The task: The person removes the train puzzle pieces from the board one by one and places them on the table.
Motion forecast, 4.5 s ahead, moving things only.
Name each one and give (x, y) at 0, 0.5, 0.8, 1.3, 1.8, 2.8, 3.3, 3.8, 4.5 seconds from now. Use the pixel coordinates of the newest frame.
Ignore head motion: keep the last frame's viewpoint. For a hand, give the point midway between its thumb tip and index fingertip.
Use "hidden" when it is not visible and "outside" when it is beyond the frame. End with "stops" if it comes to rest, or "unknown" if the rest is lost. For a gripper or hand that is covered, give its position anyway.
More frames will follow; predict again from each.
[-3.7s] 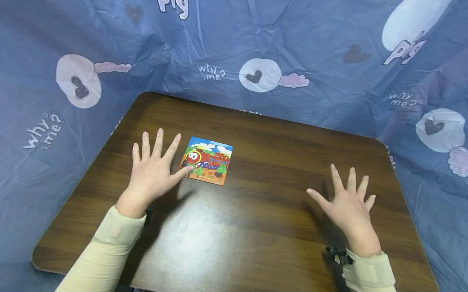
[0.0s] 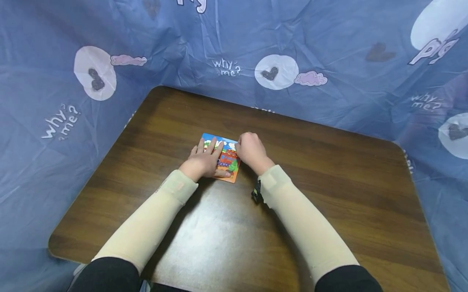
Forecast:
puzzle piece with white cloud and red tab: (233, 148) (233, 148) (233, 148) (233, 148) (233, 148) (234, 148) (233, 148) (232, 148) (258, 151)
right hand: (236, 147) (237, 147) (237, 146) (238, 146) (237, 145) (239, 145) (239, 144) (235, 146) (258, 147)

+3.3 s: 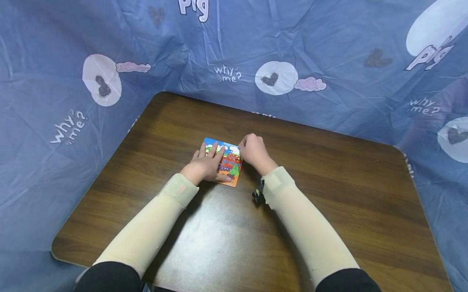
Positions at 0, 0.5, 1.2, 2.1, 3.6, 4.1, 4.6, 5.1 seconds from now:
puzzle piece with white cloud and red tab: (234, 152) (233, 151) (259, 155) (298, 165) (307, 171) stops
right hand: (240, 148) (236, 149) (259, 151) (296, 161) (304, 168) (306, 166) (296, 157) (269, 153)

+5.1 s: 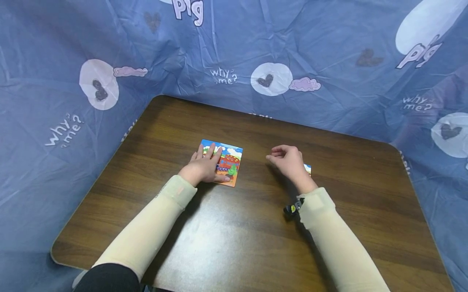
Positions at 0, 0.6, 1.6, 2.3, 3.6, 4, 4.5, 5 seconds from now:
right hand: (266, 153) (247, 151) (225, 155) (223, 154) (223, 151) (223, 149) (224, 147) (234, 145)

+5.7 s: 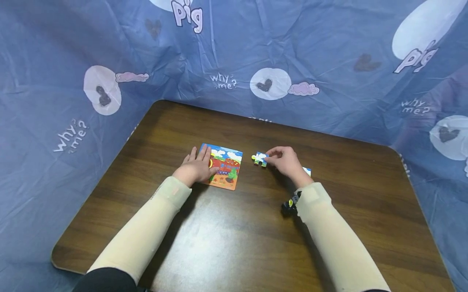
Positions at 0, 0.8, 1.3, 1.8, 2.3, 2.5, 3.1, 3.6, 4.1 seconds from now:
puzzle piece with blue sky and green tabs: (260, 159) (282, 166) stops
right hand: (262, 157) (282, 163) (281, 165) (280, 166) (280, 161) (278, 158) (259, 153) (243, 152) (234, 154)

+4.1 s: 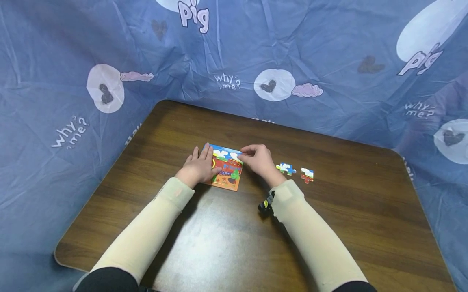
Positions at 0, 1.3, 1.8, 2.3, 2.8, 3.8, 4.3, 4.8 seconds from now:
corner puzzle piece with sky and greenery: hidden (211, 153) (212, 153) (211, 152) (213, 151) (245, 151) (261, 158) (263, 161)
right hand: (237, 154) (213, 157) (213, 156) (213, 155) (213, 149) (244, 150) (260, 155) (261, 159)

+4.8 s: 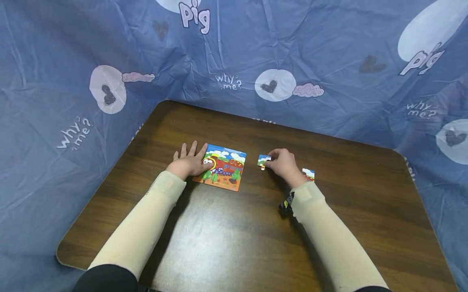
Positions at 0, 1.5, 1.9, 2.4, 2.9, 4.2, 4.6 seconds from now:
right hand: (262, 159) (259, 154) (248, 156) (237, 164) stops

